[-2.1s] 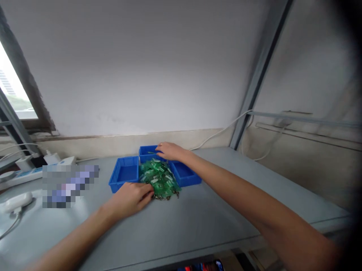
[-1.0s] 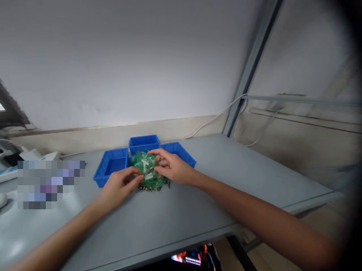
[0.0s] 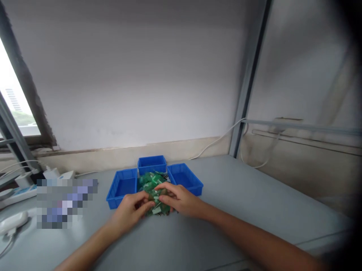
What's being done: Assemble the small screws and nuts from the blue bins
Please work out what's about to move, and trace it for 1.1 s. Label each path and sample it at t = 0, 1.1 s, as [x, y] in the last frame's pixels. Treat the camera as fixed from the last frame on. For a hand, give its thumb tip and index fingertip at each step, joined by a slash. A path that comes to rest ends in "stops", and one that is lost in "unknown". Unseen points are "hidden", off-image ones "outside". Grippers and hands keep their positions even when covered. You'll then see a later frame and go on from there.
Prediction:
right hand: [159, 198]/[154, 192] [159, 205]/[157, 209]

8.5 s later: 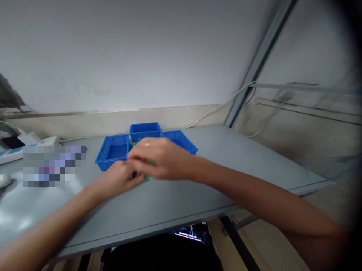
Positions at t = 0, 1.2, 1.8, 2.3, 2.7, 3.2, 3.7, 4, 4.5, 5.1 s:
right hand: [130, 169]/[128, 171] [156, 170]/[165, 175] [156, 173]/[166, 177] [156, 175]/[165, 180] [155, 176]/[164, 179] [154, 179]/[162, 179] [155, 172]/[164, 175] [155, 172]/[165, 174] [157, 175]/[163, 174] [156, 174]/[164, 174]

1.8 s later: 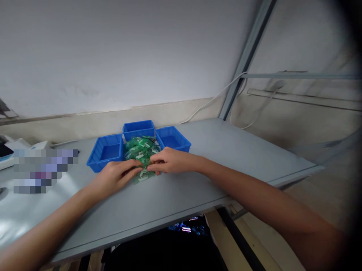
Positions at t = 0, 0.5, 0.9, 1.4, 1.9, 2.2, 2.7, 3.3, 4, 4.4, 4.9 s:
left hand: [139, 170]/[142, 168] [139, 170]/[142, 168] [139, 171]/[142, 170] [139, 172]/[143, 170] [142, 170]/[141, 162] [142, 170]/[133, 175] [141, 171]/[133, 176] [142, 172]/[133, 177] [141, 173]/[136, 171] [141, 173]/[132, 177] [142, 175]/[139, 176]
right hand: [149, 171]/[159, 174] [148, 173]/[158, 176] [147, 174]/[157, 176] [146, 176]/[156, 176] [148, 170]/[157, 172] [147, 169]/[158, 171] [149, 173]/[156, 171] [149, 172]/[157, 171] [149, 170]/[159, 169] [148, 171]/[159, 169] [147, 172]/[150, 169]

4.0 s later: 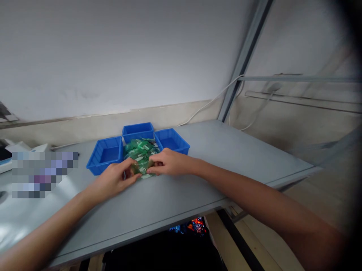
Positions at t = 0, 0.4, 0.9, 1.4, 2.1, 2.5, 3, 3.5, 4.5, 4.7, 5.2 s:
left hand: [139, 175]/[134, 173] [139, 176]/[130, 180] [141, 178]/[138, 179] [140, 178]/[142, 180] [137, 177]/[137, 181] [138, 177]/[135, 180] [139, 177]/[143, 162] stops
right hand: [147, 173]/[157, 172] [147, 173]/[157, 172] [145, 174]/[148, 172] [146, 181]/[146, 173] [146, 177]/[143, 166] [151, 171]/[134, 156] [151, 171]/[138, 162] [149, 176]/[140, 163] [150, 172]/[149, 169] [148, 173]/[149, 169] [147, 173]/[149, 170]

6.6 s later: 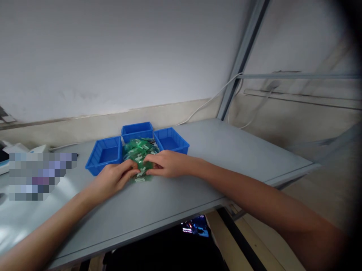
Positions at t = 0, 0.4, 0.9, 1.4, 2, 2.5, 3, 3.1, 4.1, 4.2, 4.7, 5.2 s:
left hand: [137, 171]/[136, 173] [137, 170]/[135, 173] [137, 168]/[138, 154] [137, 169]/[137, 163] [137, 170]/[135, 171] [138, 170]/[136, 171] [137, 171]/[136, 172] [137, 171]/[136, 172] [139, 174]/[137, 176] [138, 175]/[137, 177] [140, 177]/[136, 181] [139, 172]/[134, 177]
right hand: [148, 175]/[149, 170] [148, 171]/[152, 170] [149, 167]/[156, 168] [148, 167]/[155, 168] [148, 168]/[155, 168] [149, 168]/[154, 169] [149, 168]/[154, 169] [149, 168]/[154, 169] [148, 172]/[154, 172] [147, 173]/[154, 172] [148, 178]/[153, 174] [143, 173]/[148, 166]

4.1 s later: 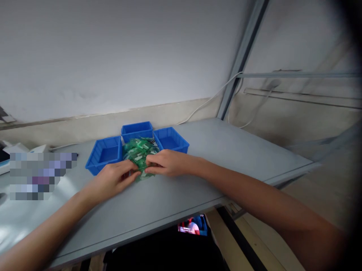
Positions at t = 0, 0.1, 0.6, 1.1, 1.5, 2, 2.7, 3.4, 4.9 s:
small green plastic bag with white label: [143, 169] [143, 169] [143, 169] [139, 164] [141, 159] [140, 157] [137, 158] [140, 158] [139, 156]
left hand: [139, 174]/[137, 176] [138, 175]/[137, 176] [140, 177]/[136, 181] [139, 171]/[134, 177] [135, 165]/[133, 168] [135, 165]/[129, 174] [136, 168]/[135, 175] [135, 164]/[132, 164] [133, 162]/[131, 168]
right hand: [148, 172]/[154, 172] [147, 172]/[154, 172] [148, 177]/[153, 174] [143, 172]/[148, 166] [144, 163]/[151, 166] [145, 163]/[145, 164] [142, 173]/[146, 169] [146, 164]/[149, 167] [146, 157]/[157, 162]

